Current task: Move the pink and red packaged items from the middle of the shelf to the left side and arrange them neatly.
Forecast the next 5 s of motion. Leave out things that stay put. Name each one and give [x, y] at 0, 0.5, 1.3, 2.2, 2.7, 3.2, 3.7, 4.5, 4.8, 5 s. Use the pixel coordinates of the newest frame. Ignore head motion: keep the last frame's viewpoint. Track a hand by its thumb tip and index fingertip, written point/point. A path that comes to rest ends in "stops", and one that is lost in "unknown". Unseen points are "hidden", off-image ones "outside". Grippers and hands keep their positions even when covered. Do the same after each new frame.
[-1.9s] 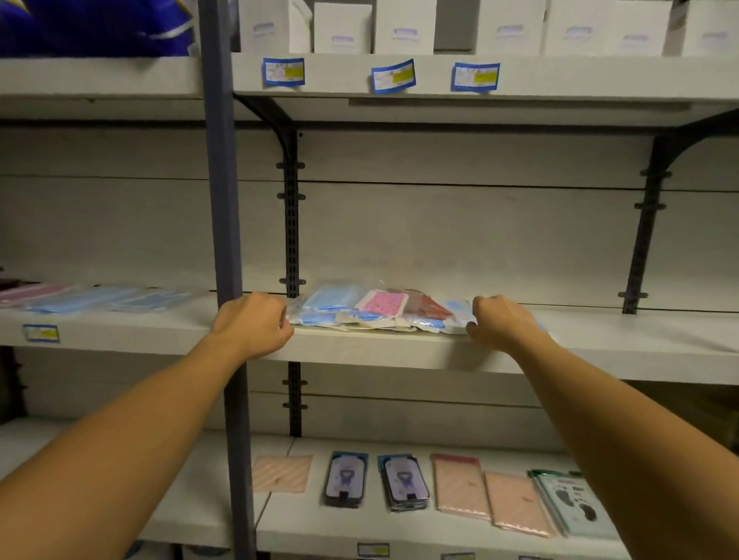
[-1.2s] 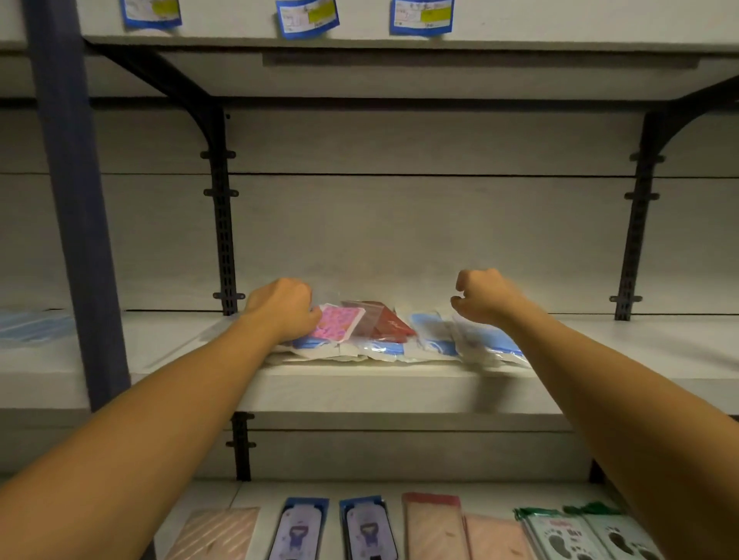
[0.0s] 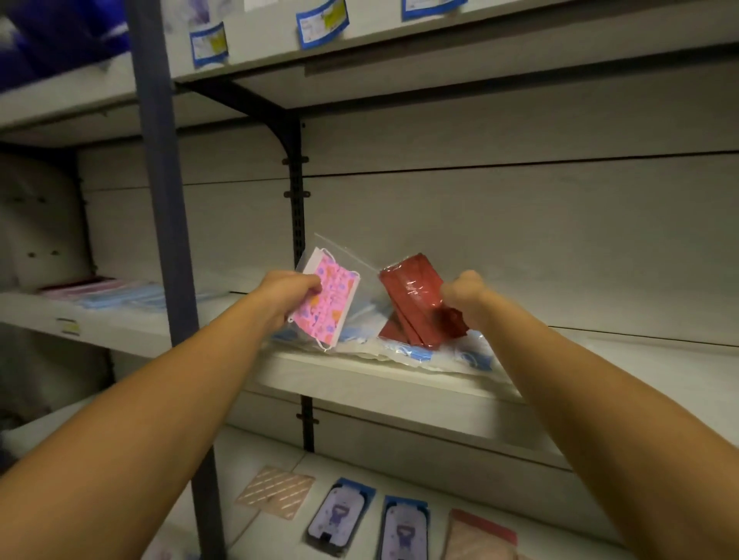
pink patterned mask packet: [328, 299] [303, 308] [107, 313] outside outside outside outside [9, 266] [40, 260] [61, 265]
red mask packet: [420, 299] [418, 281] [216, 286] [37, 289] [40, 275] [30, 265] [15, 260] [61, 245] [75, 243] [83, 246]
left hand: [319, 290]/[319, 292] [293, 310]/[282, 304] [89, 316]/[91, 301] outside outside outside outside [22, 270]/[27, 264] [53, 261]/[64, 258] [74, 266]/[86, 265]
right hand: [446, 297]/[451, 297] [434, 285]/[435, 281] [229, 291]/[233, 285] [65, 290]/[78, 285] [60, 280]/[68, 275] [45, 269]/[59, 264] [39, 265]/[51, 261] [87, 251]/[96, 246] [105, 250]/[106, 245] [112, 253]/[114, 248]

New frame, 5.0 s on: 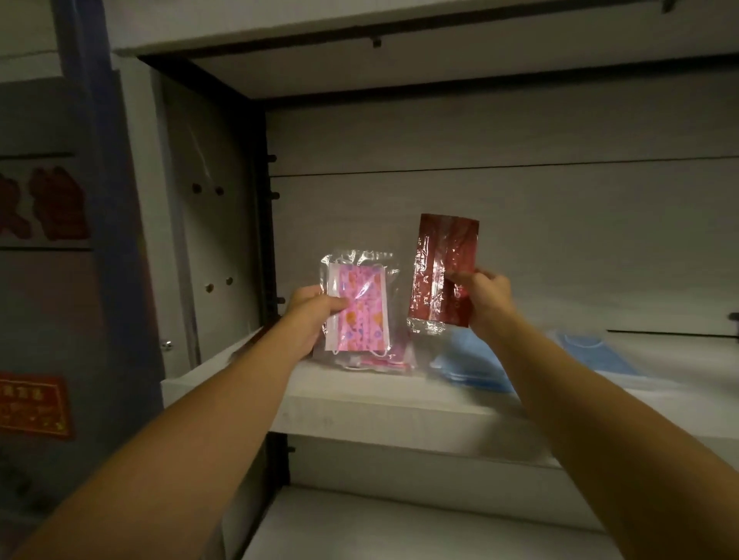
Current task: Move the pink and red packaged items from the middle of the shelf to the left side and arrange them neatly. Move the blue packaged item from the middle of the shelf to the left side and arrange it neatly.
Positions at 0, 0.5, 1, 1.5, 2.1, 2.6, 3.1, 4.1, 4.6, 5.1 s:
pink patterned mask packet: [359, 307] [373, 336] [380, 346] [374, 341] stops
red mask packet: [443, 271] [443, 285] [444, 288] [441, 287] [330, 283] [277, 336] [286, 335] [286, 335] [286, 335] hidden
left hand: [356, 307]/[338, 301] [362, 326]/[353, 316] [369, 336]/[346, 301] [353, 311]/[346, 305] [225, 318]/[230, 314] [218, 326]/[224, 319] [241, 319]/[247, 313] [463, 352]/[462, 342] [694, 433]/[659, 420] outside
right hand: [444, 280]/[448, 272] [443, 294]/[445, 286] [445, 295]/[446, 288] [442, 294]/[443, 288] [331, 290]/[335, 283] [272, 319]/[307, 320] [318, 324]/[328, 317] [619, 405]/[614, 378] outside outside

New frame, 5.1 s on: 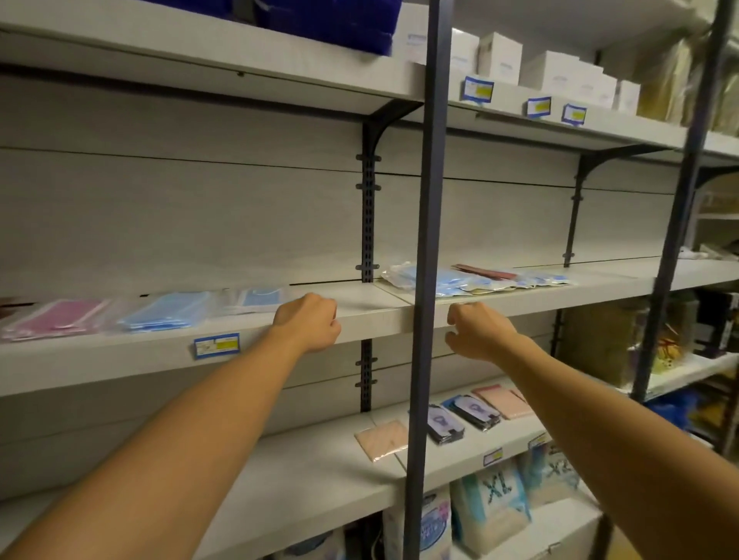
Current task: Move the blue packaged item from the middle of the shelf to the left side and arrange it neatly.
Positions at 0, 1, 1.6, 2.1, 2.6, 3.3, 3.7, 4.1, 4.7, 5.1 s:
blue patterned mask packet: hidden hidden hidden hidden hidden [443, 275] [445, 268] [447, 270] [460, 246] [469, 230]
left hand: [331, 317]/[327, 318] [392, 280]/[387, 284] [434, 293]/[430, 302] [470, 285]/[464, 287] [432, 260]/[424, 262] [413, 271]/[406, 273] [406, 252]/[400, 252] [420, 263]/[387, 248] [422, 254]/[417, 257] [422, 252]/[407, 251]
right hand: [449, 332]/[450, 324] [510, 297]/[510, 294] [541, 288]/[543, 285] [530, 279]/[524, 274] [480, 263]/[477, 263] [449, 270]/[444, 272] [454, 254]/[449, 258] [453, 268]/[450, 263] [461, 245]/[462, 239] [472, 236]/[468, 230]

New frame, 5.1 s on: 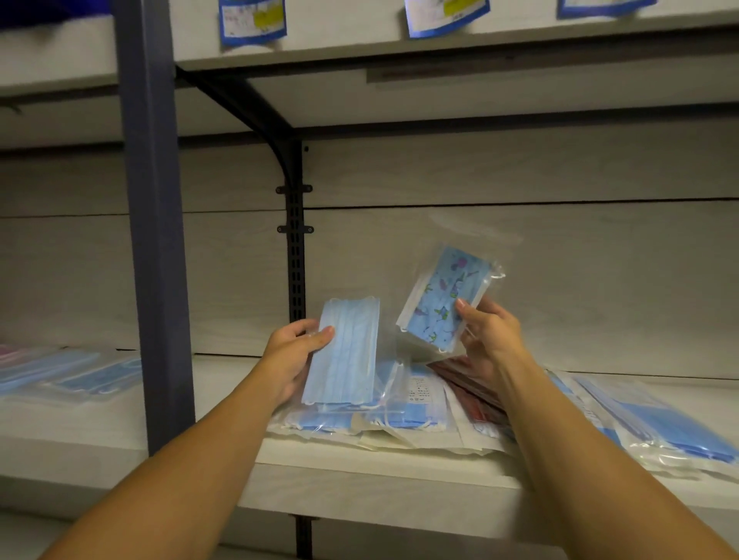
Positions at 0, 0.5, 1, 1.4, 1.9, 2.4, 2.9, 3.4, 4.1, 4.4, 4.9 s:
plain blue mask packet: [344, 351] [349, 329] [262, 376] outside outside outside outside outside [21, 333] [26, 350] [34, 372]
blue patterned mask packet: [447, 298] [433, 311] [369, 364] [232, 419] [10, 428] outside outside [36, 300] [82, 311] [80, 330] [115, 332]
left hand: [334, 333]/[325, 328] [336, 324]/[327, 307] [240, 367]/[237, 336] outside outside outside outside outside [25, 321]/[25, 317] [38, 336]/[23, 337] [39, 344]/[47, 311]
right hand: [452, 309]/[452, 297] [431, 314]/[426, 299] [376, 363]/[372, 343] [248, 410]/[261, 391] [28, 406]/[52, 386] outside outside [53, 300]/[63, 292] [114, 306]/[135, 300] [131, 328]/[127, 323] [159, 326]/[166, 321]

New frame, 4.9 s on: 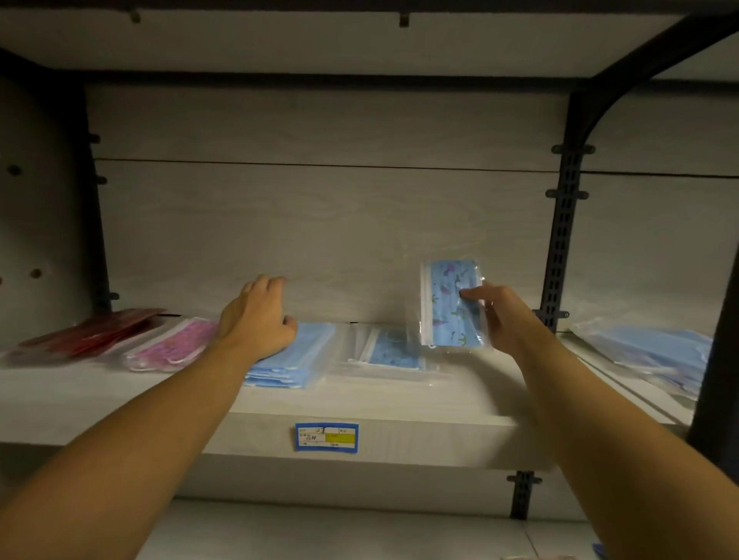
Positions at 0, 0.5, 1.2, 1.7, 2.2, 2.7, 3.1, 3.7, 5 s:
blue patterned mask packet: [453, 304] [451, 348] [445, 347] [452, 355] stops
left hand: [290, 316]/[281, 278] [286, 316]/[287, 287] [280, 311]/[280, 286] [293, 304]/[292, 277] [316, 320]/[318, 310] [360, 366]/[354, 363] [393, 387]/[383, 383] [627, 435]/[598, 439] outside
right hand: [459, 296]/[457, 291] [451, 348]/[462, 344] [447, 346]/[455, 344] [457, 347]/[487, 326] [509, 355]/[509, 340] [558, 399]/[564, 383] [677, 450]/[676, 429] outside outside

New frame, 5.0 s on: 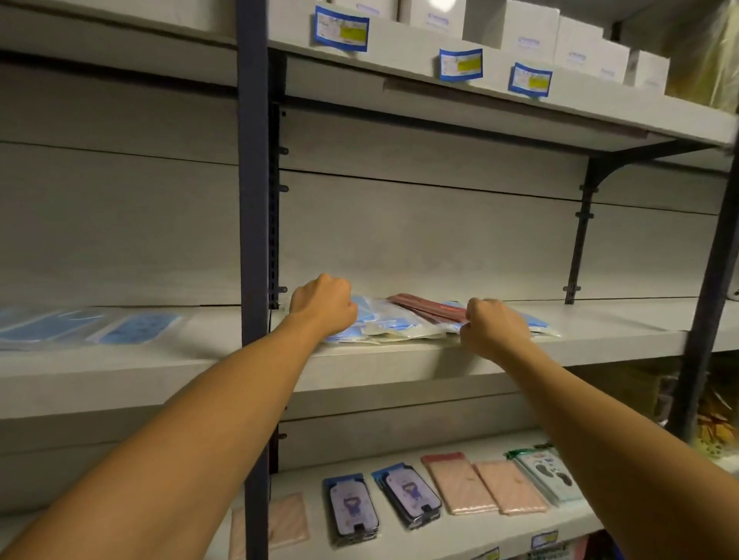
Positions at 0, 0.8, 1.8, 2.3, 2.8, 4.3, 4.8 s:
plain blue mask packet with loose ear loop: [359, 309] [359, 309] [299, 290] [304, 284] [316, 286] [187, 287] outside
blue patterned mask packet: hidden [382, 309] [352, 305] [375, 292] [379, 283] [337, 270] [146, 315]
left hand: [341, 298]/[339, 304] [339, 291]/[301, 298] [302, 272]/[289, 267] [315, 275]/[289, 260] [328, 278]/[306, 261] [199, 289]/[151, 275] outside
right hand: [471, 323]/[474, 316] [439, 295]/[443, 291] [360, 301]/[367, 305] [383, 283]/[400, 265] [387, 290]/[385, 274] [334, 267]/[325, 255] [153, 312]/[157, 298]

